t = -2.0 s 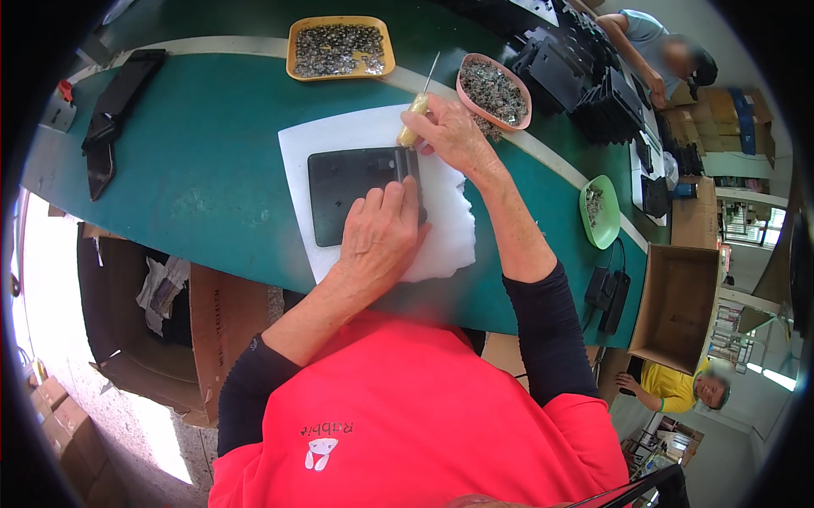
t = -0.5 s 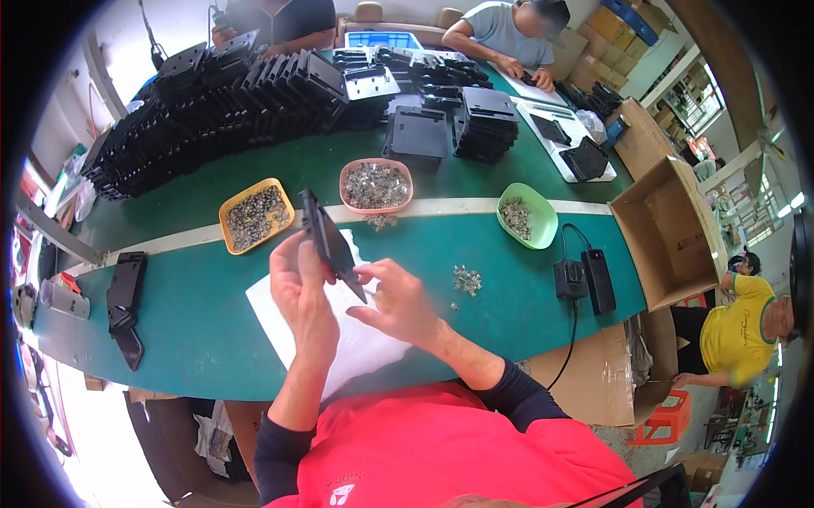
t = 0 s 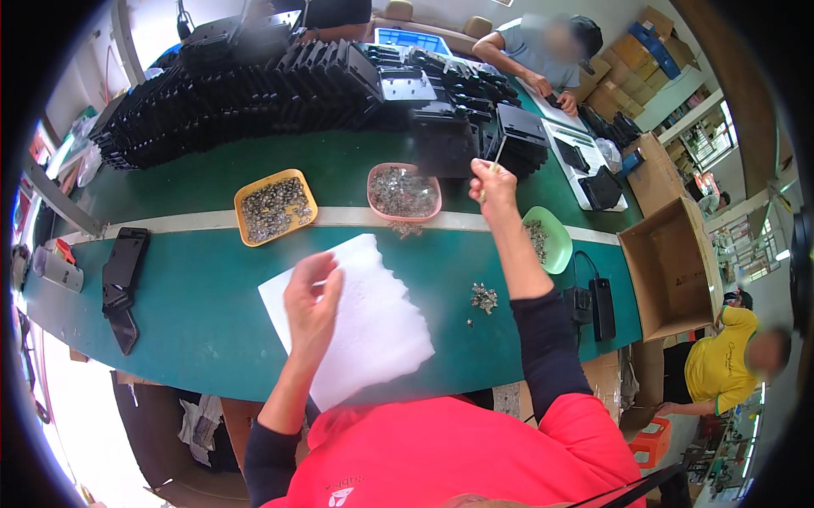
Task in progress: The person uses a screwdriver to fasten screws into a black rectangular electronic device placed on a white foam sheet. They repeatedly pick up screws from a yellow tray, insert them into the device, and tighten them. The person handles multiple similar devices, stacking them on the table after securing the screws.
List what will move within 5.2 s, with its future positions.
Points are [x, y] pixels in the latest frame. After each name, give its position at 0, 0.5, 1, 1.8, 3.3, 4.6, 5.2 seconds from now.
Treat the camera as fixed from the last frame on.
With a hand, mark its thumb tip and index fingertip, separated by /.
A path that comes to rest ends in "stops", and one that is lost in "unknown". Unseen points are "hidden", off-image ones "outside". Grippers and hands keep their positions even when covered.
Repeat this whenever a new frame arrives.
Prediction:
black rectangular device panel: [445, 147] [462, 142] [461, 147] [440, 186] stops
black rectangular device panel: [125, 260] [125, 260] [124, 267] [167, 259] [365, 317] [358, 311] [363, 319]
yellow-handled screwdriver: [491, 174] [503, 157] [509, 154] [513, 228] [485, 265] [414, 321] [408, 265]
left hand: [336, 271]/[331, 258] [243, 327]/[239, 321] [138, 274]/[116, 272] [184, 276]/[146, 258] [361, 345]/[349, 318] [386, 334]/[387, 337] [382, 323]/[370, 293]
right hand: [472, 160]/[472, 160] [482, 152]/[490, 155] [491, 147]/[495, 146] [504, 227]/[496, 230] [475, 271]/[477, 274] [400, 333]/[401, 331] [394, 279]/[400, 283]

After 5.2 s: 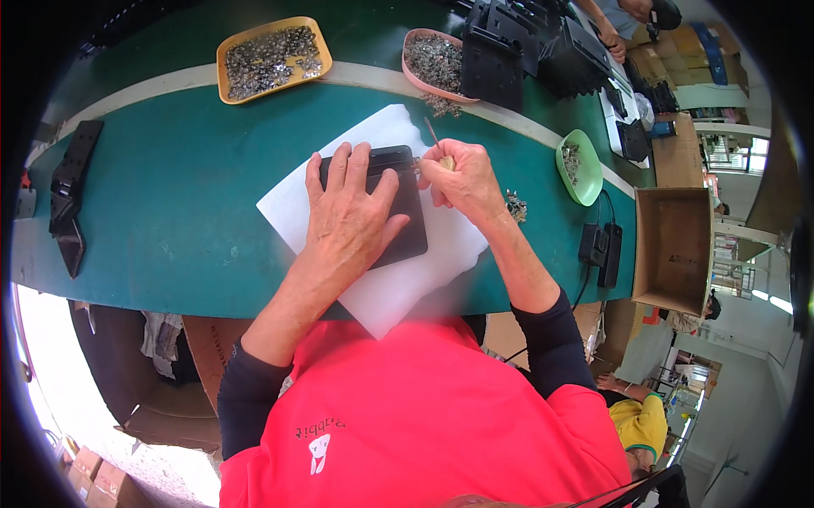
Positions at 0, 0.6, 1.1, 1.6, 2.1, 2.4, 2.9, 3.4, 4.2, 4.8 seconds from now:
black rectangular device panel: [375, 208] [376, 209] [377, 209] [376, 207] [366, 226] [366, 227] [371, 227] [373, 230] stops
yellow-handled screwdriver: [441, 150] [430, 157] [434, 156] [434, 155] [407, 198] [400, 194] [408, 190] [406, 191] [417, 195] [412, 197]
left hand: [395, 216]/[389, 176] [403, 222]/[393, 180] [404, 225]/[394, 179] [404, 218]/[403, 166] [387, 226]/[372, 174] [383, 230]/[371, 176] [389, 232]/[369, 179] [391, 234]/[373, 180] stops
right hand: [421, 163]/[426, 169] [417, 163]/[423, 169] [413, 161]/[422, 169] [411, 163]/[423, 158] [416, 205]/[401, 178] [409, 220]/[397, 179] [415, 211]/[398, 173] [419, 208]/[402, 177] [431, 198]/[413, 180] [421, 211]/[413, 184]

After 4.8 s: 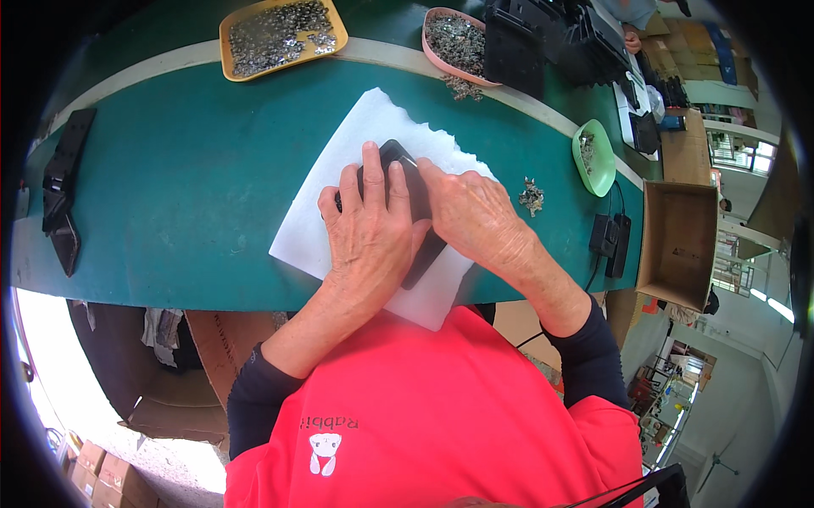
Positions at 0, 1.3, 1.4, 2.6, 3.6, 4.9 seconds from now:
black rectangular device panel: [394, 213] [399, 216] [399, 215] [400, 214] [398, 215] [365, 218]
yellow-handled screwdriver: [430, 182] [426, 167] [427, 166] [427, 171] [430, 171] [433, 246]
white foam sheet: [389, 210] [389, 210] [389, 210] [389, 210] [389, 210] [366, 221]
left hand: [409, 222]/[396, 166] [414, 219]/[400, 166] [415, 219]/[400, 167] [413, 221]/[398, 167] [420, 223]/[403, 170] [375, 187]/[381, 150]
right hand: [439, 197]/[430, 168] [439, 174]/[433, 170] [439, 175]/[432, 171] [441, 180]/[429, 175] [435, 181]/[438, 181] [432, 242]/[422, 209]

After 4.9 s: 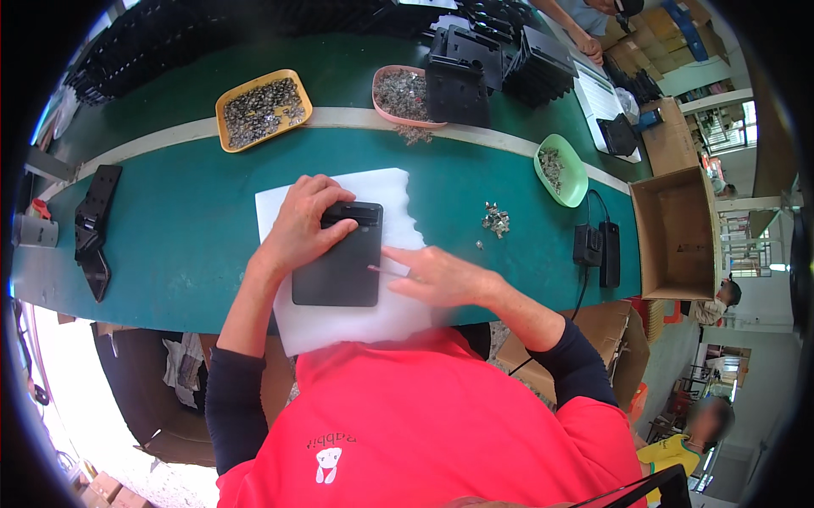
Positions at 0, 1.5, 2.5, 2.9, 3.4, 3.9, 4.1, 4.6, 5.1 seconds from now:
black rectangular device panel: [337, 254] [352, 261] stops
yellow-handled screwdriver: [403, 276] [413, 147] [411, 195] [387, 217] [380, 216] [377, 216] [373, 213] [382, 237] [380, 259]
left hand: [349, 230]/[350, 198] [253, 133]/[258, 125] [315, 230]/[318, 219] [333, 250]/[334, 237] stops
right hand: [399, 271]/[392, 245] [396, 143]/[399, 142] [386, 218]/[384, 213] [367, 216]/[363, 211] [370, 220]/[366, 214] [369, 220]/[363, 214] [366, 220]/[361, 212] [370, 227]/[362, 220] [388, 242]/[363, 219]

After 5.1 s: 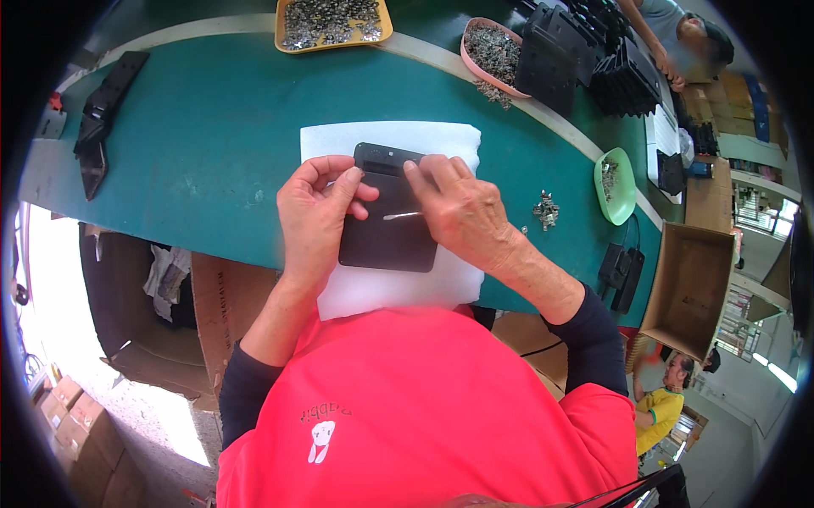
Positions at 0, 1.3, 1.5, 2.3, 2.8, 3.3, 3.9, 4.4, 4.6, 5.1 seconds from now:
yellow-handled screwdriver: [422, 213] [409, 197] [438, 167] [429, 166] [432, 171] [433, 171] [427, 175] [419, 170] [432, 160] [399, 174]
left hand: [356, 169]/[353, 160] [366, 206]/[368, 203] [351, 180]/[345, 183] [346, 172]/[338, 174] [350, 167]/[345, 166] [354, 167]/[350, 167] [358, 179]/[358, 176] [358, 179]/[363, 160] [356, 182]/[357, 166] [355, 182]/[345, 153]
right hand: [435, 198]/[416, 165] [392, 207]/[392, 199] [428, 177]/[427, 167] [431, 172]/[437, 163] [448, 183]/[428, 166] [437, 185]/[424, 165] [434, 199]/[434, 195] [427, 195]/[429, 192] [435, 183]/[434, 173] [405, 187]/[409, 182]

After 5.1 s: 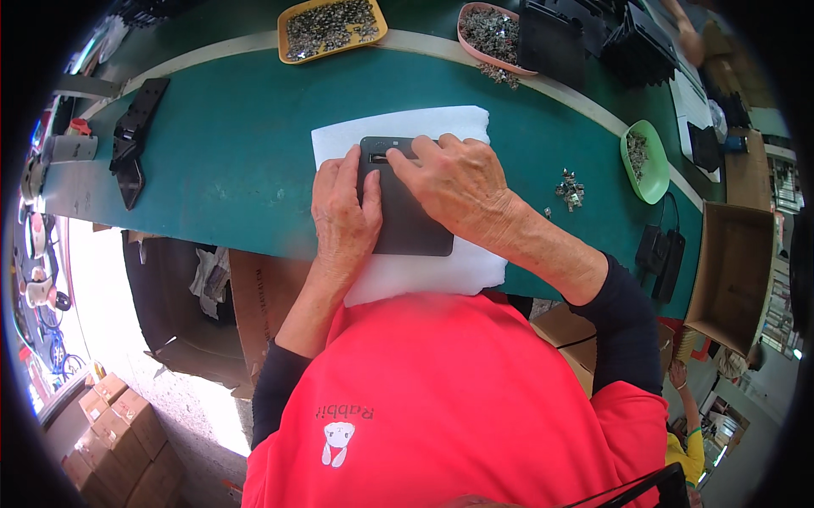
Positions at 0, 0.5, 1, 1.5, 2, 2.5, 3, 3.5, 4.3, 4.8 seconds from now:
black rectangular device panel: [406, 197] [406, 197] [407, 193] [379, 169] [353, 174] stops
yellow-handled screwdriver: [410, 163] [405, 164] [408, 152] [473, 143] [440, 182] [429, 189] [426, 195] [423, 199] [462, 125] [443, 164]
left hand: [371, 175]/[358, 148] [372, 175]/[360, 150] [374, 156]/[362, 148] [408, 169]/[429, 148] [394, 204]/[389, 180] [391, 200]/[390, 180] [390, 197]/[389, 180] [388, 198]/[387, 181] [401, 198]/[392, 172] [402, 200]/[397, 170]
right hand: [417, 175]/[421, 169] [414, 177]/[410, 169] [408, 170]/[404, 162] [475, 151]/[462, 150] [445, 183]/[440, 181] [425, 189]/[435, 193] [413, 198]/[433, 199] [427, 205]/[429, 206] [456, 126]/[439, 126] [418, 169]/[414, 150]

